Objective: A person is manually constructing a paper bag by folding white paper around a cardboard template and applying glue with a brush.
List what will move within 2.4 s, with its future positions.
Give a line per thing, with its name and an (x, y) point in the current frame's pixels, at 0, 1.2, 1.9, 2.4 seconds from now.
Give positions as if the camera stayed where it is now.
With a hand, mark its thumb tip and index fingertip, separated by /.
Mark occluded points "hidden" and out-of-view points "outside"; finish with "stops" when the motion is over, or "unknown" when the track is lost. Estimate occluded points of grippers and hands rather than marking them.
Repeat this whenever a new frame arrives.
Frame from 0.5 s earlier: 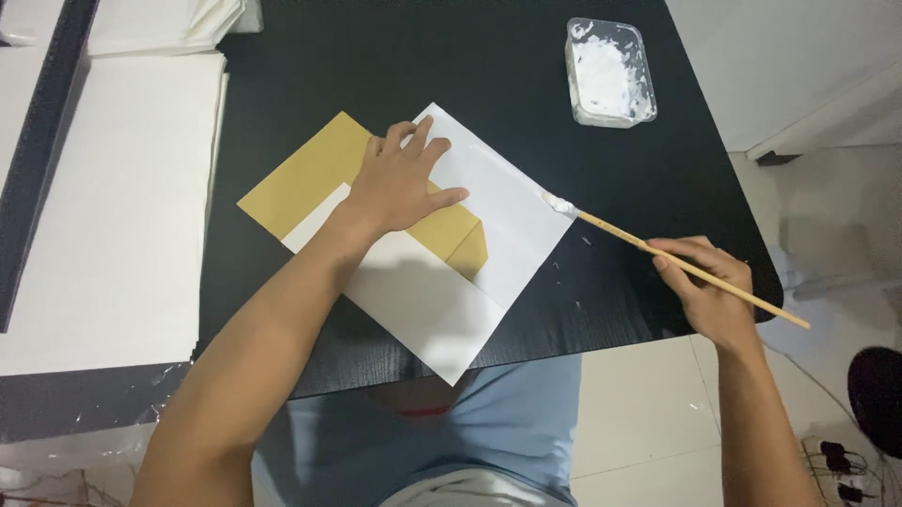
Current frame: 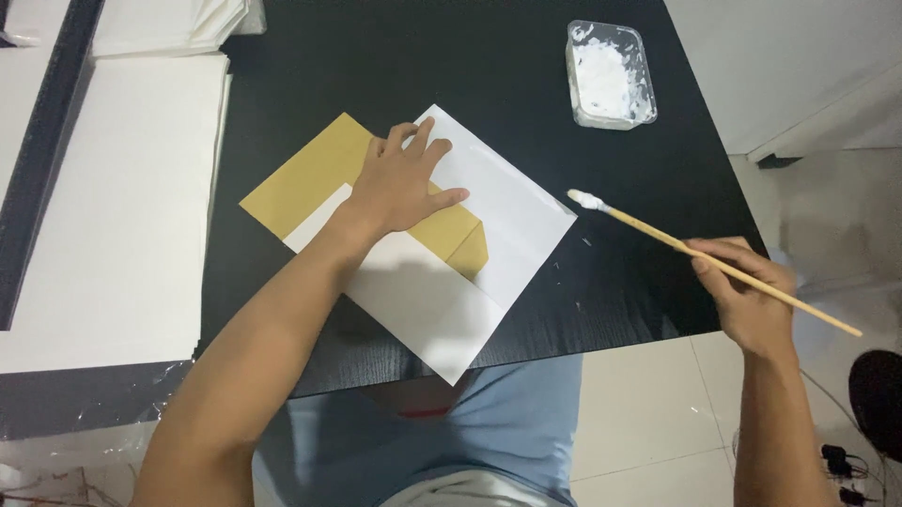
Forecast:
wooden glue brush: (715, 262) (740, 240) (688, 260) (755, 262)
right hand: (693, 259)/(689, 246) (733, 240)/(729, 227) (665, 260)/(658, 247) (737, 263)/(733, 253)

